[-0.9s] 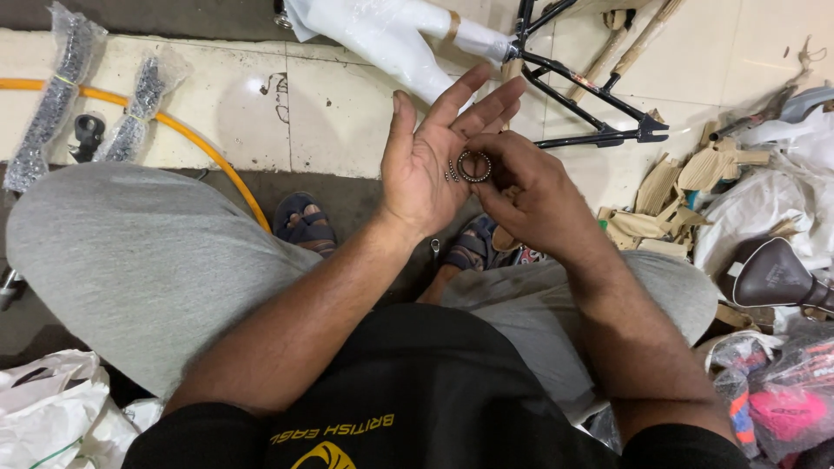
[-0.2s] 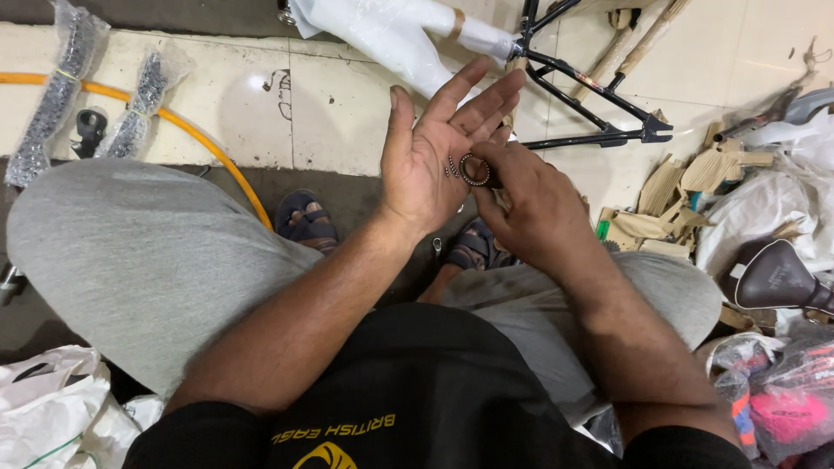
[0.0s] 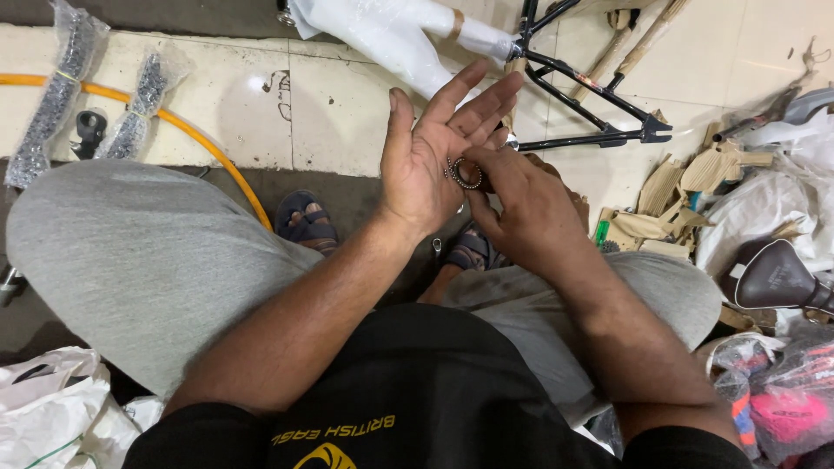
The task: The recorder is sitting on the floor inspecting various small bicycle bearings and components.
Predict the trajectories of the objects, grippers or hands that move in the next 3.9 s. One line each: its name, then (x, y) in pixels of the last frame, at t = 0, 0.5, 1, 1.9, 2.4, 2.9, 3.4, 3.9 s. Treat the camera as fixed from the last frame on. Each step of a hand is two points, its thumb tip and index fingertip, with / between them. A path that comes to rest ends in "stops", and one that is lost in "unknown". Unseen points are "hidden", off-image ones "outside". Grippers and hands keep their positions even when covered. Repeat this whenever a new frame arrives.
ball bearing ring: (467, 172) (475, 163) (490, 136) (482, 167) (477, 177) (471, 167) (494, 141) (499, 141)
left hand: (390, 94)/(483, 72) (391, 93)/(482, 69) (469, 127)/(494, 88) (403, 99)/(488, 75) (393, 99)/(483, 76) (384, 98)/(471, 73) (471, 140)/(494, 85) (442, 113)/(481, 72)
right hand: (467, 192)/(468, 158) (472, 188)/(473, 142) (481, 161)/(497, 115) (484, 188)/(479, 141) (477, 194)/(478, 155) (474, 194)/(468, 145) (485, 168)/(500, 118) (491, 167)/(508, 117)

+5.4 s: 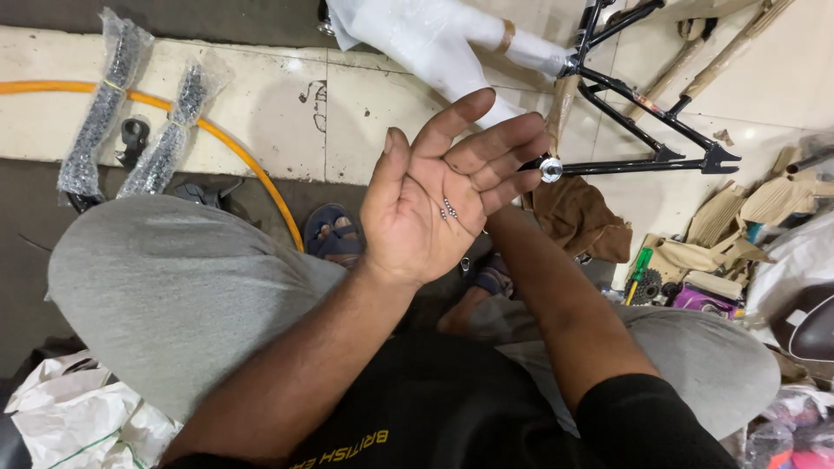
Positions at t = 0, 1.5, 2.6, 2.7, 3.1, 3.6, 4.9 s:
loose steel bearing balls: (447, 210) (471, 237) (480, 246) stops
left hand: (391, 129)/(482, 112) (405, 165)/(504, 145) (426, 175)/(527, 158) (425, 176)/(525, 157) (425, 180)/(526, 158) (427, 178)/(526, 159) (436, 179)/(540, 161)
right hand: (452, 153)/(463, 122) (530, 242)/(534, 229) (515, 236)/(519, 229) (515, 237)/(519, 230) (520, 238)/(525, 233) (517, 243)/(523, 239) (509, 236)/(515, 230)

